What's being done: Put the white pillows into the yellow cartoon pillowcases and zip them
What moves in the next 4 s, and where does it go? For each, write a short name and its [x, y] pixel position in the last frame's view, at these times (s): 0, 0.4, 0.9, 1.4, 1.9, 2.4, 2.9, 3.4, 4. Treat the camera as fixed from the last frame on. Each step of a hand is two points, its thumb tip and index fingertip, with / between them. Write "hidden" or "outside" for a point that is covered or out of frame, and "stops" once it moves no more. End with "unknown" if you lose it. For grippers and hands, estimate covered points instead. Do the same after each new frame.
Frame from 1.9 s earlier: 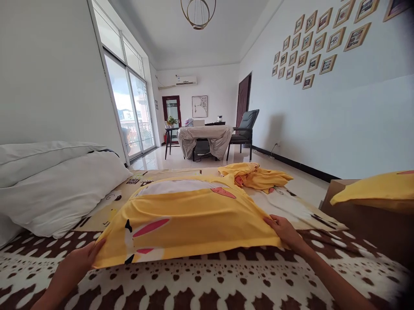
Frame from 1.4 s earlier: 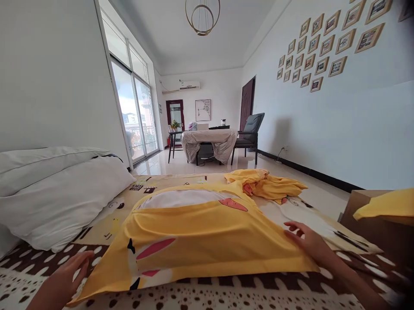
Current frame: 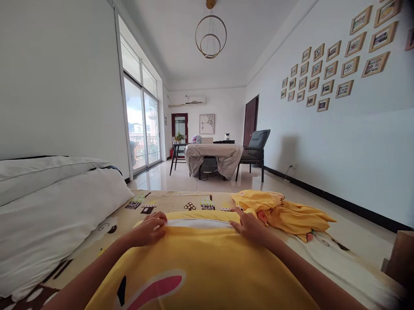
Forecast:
white pillow in yellow cartoon pillowcase: [201, 254] [202, 257] [207, 270] [206, 270] [208, 280] [209, 280] [208, 278] stops
left hand: [164, 231]/[161, 234] [167, 227]/[167, 231] [163, 240]/[167, 231] [171, 238]/[176, 240] [167, 295]/[168, 308] [168, 297]/outside [169, 295]/outside stops
right hand: [231, 224]/[231, 220] [230, 206]/[230, 210] [257, 235]/[253, 239] [238, 265]/[251, 261] [256, 285]/[270, 283] [259, 288]/[272, 286] [257, 287]/[269, 285] [255, 286]/[269, 286] [254, 286]/[267, 285]

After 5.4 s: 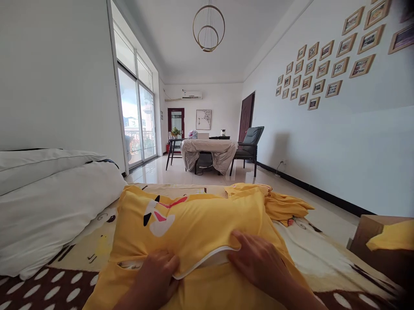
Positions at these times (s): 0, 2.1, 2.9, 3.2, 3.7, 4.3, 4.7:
white pillow in yellow cartoon pillowcase: [197, 248] [207, 258] [217, 243] [222, 232] [212, 229] [209, 234] [210, 237]
left hand: [170, 272]/[173, 275] [119, 217]/[110, 222] [156, 196]/[159, 189] [127, 206]/[125, 189] [128, 196]/[133, 191] [131, 197]/[130, 207] [138, 221]/[131, 227]
right hand: [230, 253]/[230, 236] [281, 196]/[298, 209] [223, 177]/[220, 170] [156, 206]/[158, 196] [146, 196]/[149, 201] [140, 197]/[144, 198] [140, 195]/[149, 203]

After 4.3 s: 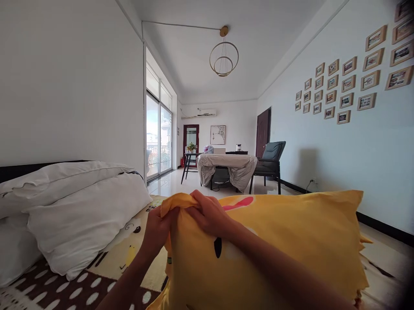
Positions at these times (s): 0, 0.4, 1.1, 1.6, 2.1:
white pillow in yellow cartoon pillowcase: [262, 251] [264, 255] [277, 263] [284, 264] [292, 269]
left hand: [180, 207]/[177, 216] [186, 231]/[177, 236] [182, 223]/[176, 229] [182, 217]/[182, 213] [188, 219]/[185, 217]
right hand: [187, 208]/[189, 208] [187, 205]/[196, 213] [188, 207]/[200, 216] [204, 218]/[206, 222] [200, 218]/[203, 225]

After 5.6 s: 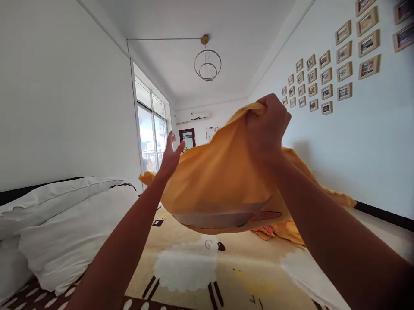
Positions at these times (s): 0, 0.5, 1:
white pillow in yellow cartoon pillowcase: [230, 181] [222, 203] [206, 203]
left hand: [192, 145]/[184, 129] [203, 145]/[199, 149] [175, 147]/[172, 151]
right hand: [249, 119]/[245, 116] [218, 151]/[214, 127] [260, 194]/[239, 169]

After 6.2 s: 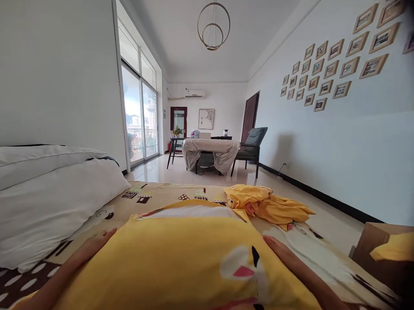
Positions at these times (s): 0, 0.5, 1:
white pillow in yellow cartoon pillowcase: [191, 258] [189, 250] [191, 262]
right hand: [262, 235]/[256, 240] [265, 245]/[269, 257] [280, 261]/[274, 259]

